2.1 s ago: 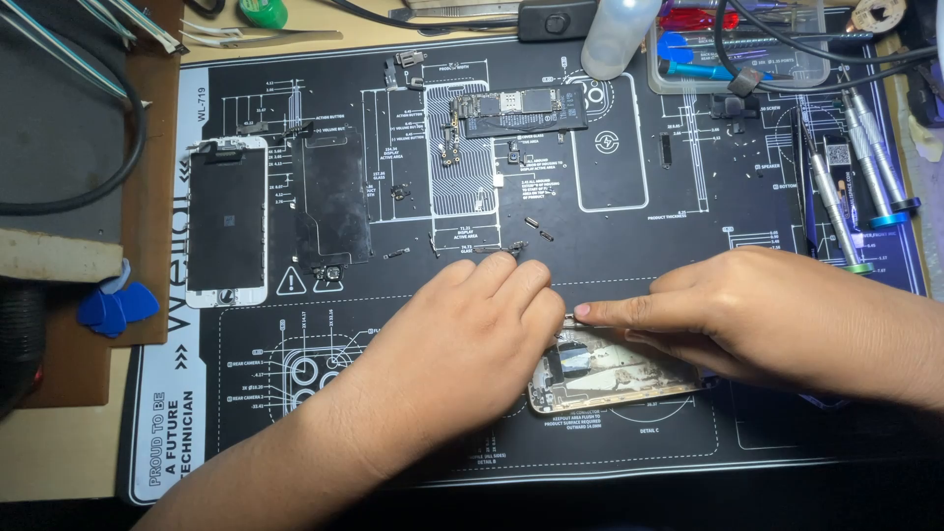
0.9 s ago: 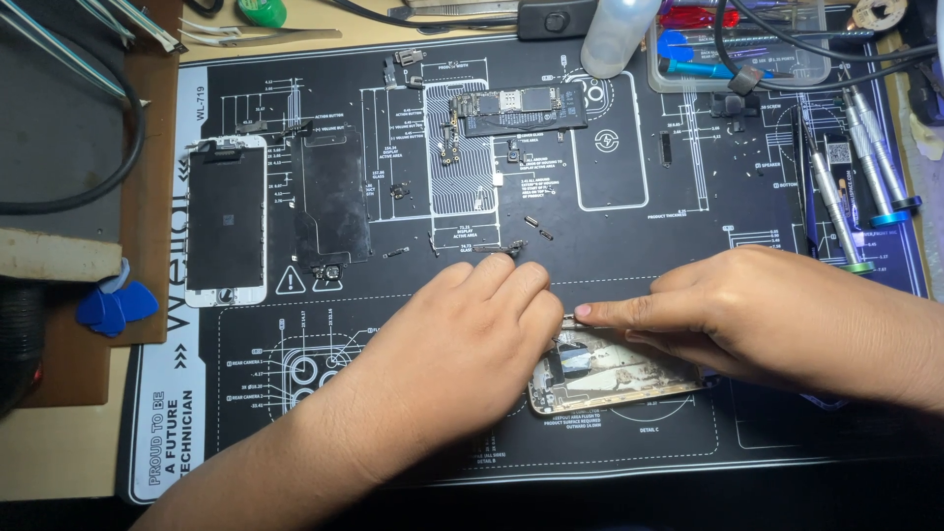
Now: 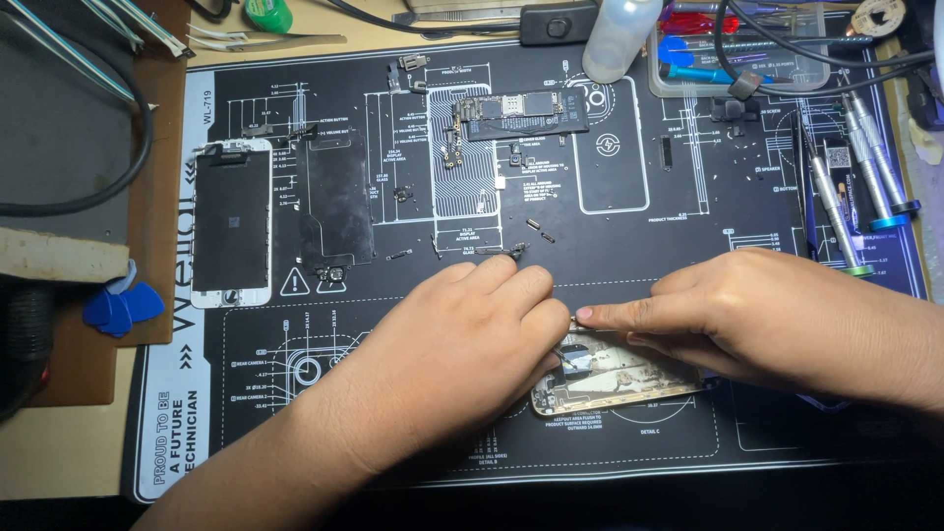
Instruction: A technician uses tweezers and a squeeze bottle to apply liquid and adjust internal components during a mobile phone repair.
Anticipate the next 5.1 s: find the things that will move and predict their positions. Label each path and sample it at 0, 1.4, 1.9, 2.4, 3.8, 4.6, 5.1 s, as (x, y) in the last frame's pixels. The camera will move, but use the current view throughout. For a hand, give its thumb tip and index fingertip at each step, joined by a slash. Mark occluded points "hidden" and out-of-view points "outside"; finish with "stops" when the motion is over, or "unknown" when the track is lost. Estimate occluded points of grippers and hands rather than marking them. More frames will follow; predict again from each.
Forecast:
left hand: (555, 351)/(530, 338) (529, 324)/(530, 338) (531, 326)/(529, 340) stops
right hand: (653, 349)/(579, 318) (653, 346)/(578, 318) (651, 347)/(577, 317) (652, 349)/(577, 318) (668, 341)/(580, 331) (763, 293)/(776, 283) (772, 307)/(802, 275)

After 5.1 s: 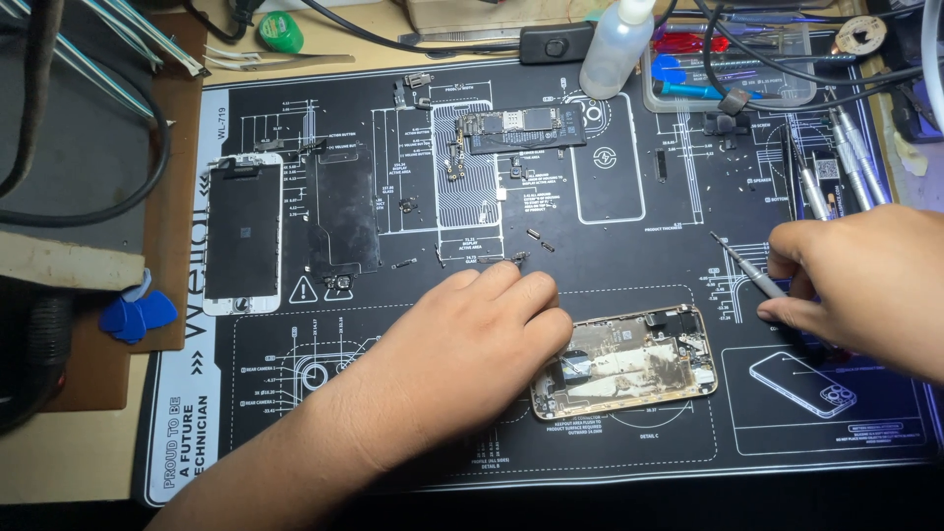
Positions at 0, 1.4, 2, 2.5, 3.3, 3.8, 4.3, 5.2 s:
translucent squeeze bottle with needle tip: (617, 50) (617, 44) (647, 146) (632, 265) (618, 257) stops
silver precision screwdriver with red cap: (769, 286) (786, 305) stops
left hand: (532, 337)/(531, 346) (531, 340)/(530, 346) (534, 344)/(529, 346) (546, 351)/(528, 351) (535, 340)/(530, 346) stops
right hand: (767, 313)/(796, 282) (594, 67)/(664, 42) (642, 167)/(624, 93) (641, 301)/(605, 268) (630, 272)/(585, 277) (628, 285)/(583, 280) (629, 295)/(581, 284) (618, 307)/(577, 290)

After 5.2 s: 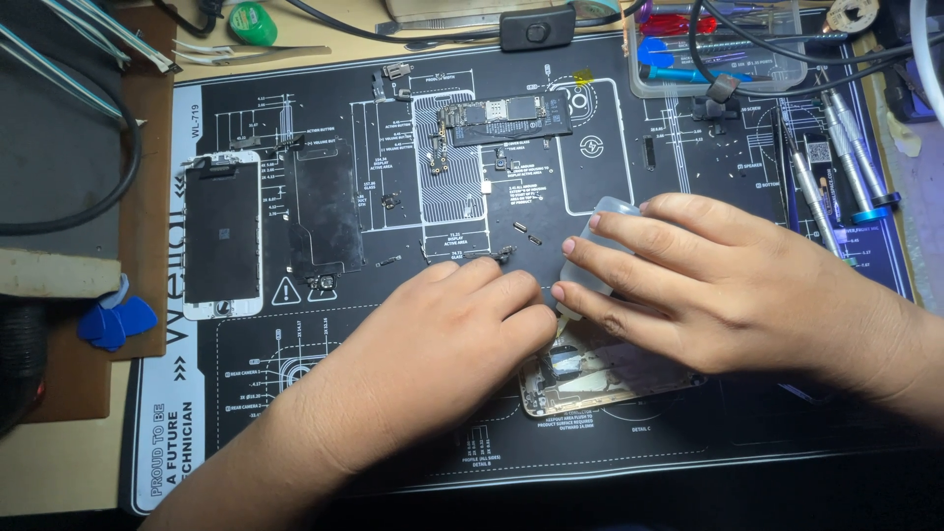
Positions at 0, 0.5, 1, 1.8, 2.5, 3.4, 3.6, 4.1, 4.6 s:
translucent squeeze bottle with needle tip: (596, 255) (616, 248) (717, 136) (620, 46) (609, 40) stops
left hand: (524, 335)/(521, 335) (520, 337)/(516, 344) (515, 336)/(514, 346) (519, 342)/(514, 345) (511, 339)/(519, 347) (536, 352)/(524, 337) (545, 354)/(523, 339) (545, 343)/(527, 336) (541, 345)/(526, 333)
right hand: (604, 302)/(562, 286) (638, 280)/(593, 250) (717, 183)/(790, 85) (624, 77)/(650, 26) (616, 82)/(648, 39) (600, 425)/(563, 322) (601, 426)/(563, 323) (598, 420)/(564, 322) (594, 419)/(566, 323)

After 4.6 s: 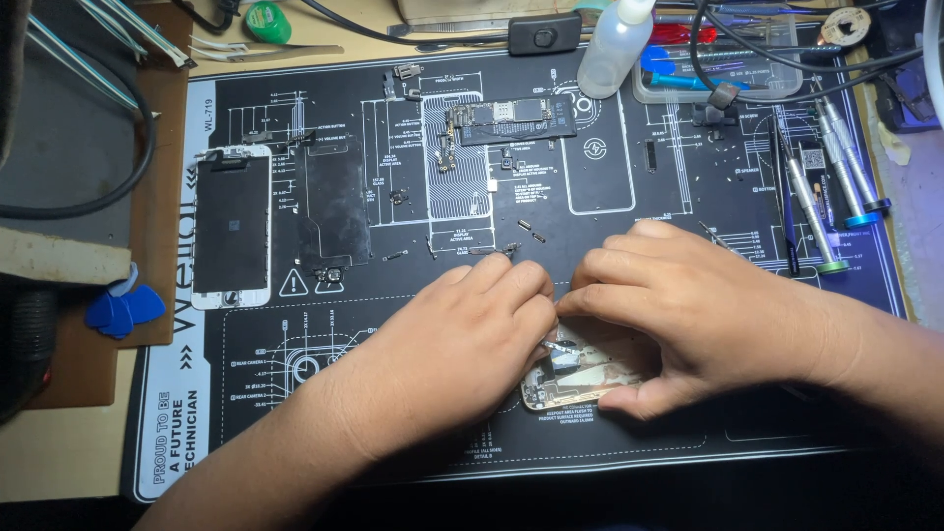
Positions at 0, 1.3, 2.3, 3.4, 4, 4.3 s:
silver precision screwdriver with red cap: hidden hidden hidden (667, 325) (593, 322) (592, 324)
left hand: (545, 339)/(530, 327) (545, 330)/(532, 326) (537, 334)/(530, 330) (521, 330)/(519, 336) stops
right hand: (596, 411)/(570, 318) (593, 406)/(569, 314) (643, 347)/(625, 298) (704, 331)/(678, 315) (662, 309)/(597, 300) (655, 314)/(590, 304)

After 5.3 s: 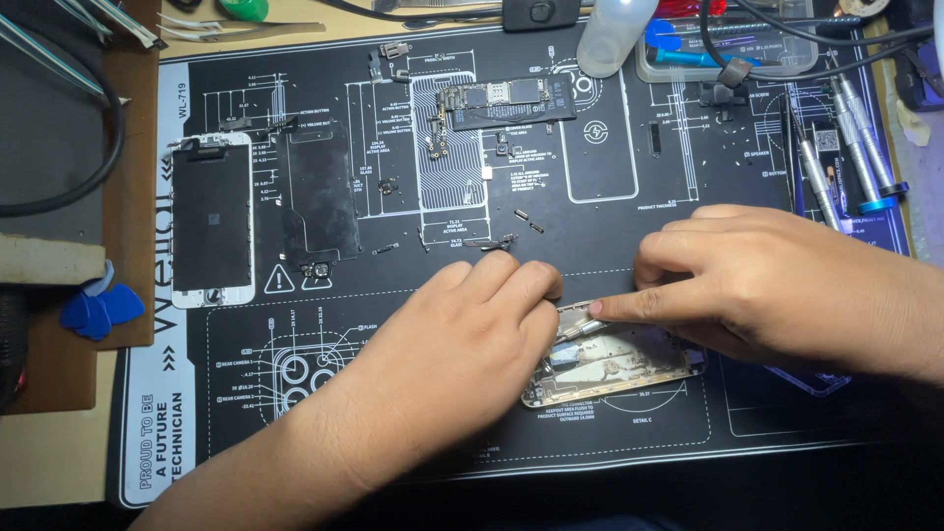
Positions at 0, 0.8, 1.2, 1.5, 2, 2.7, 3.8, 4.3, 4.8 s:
left hand: (530, 322)/(527, 334) (530, 325)/(531, 329) (528, 326)/(530, 330) (527, 325)/(529, 329) (528, 325)/(529, 329) (529, 326)/(528, 331) (533, 334)/(537, 332) (538, 335)/(532, 334) (544, 340)/(534, 334)
right hand: (665, 305)/(589, 311) (659, 306)/(587, 312) (650, 316)/(587, 306) (655, 312)/(582, 318) (652, 310)/(578, 316) (647, 313)/(572, 323) (635, 327)/(572, 322) (633, 326)/(572, 324) (624, 330)/(569, 323)

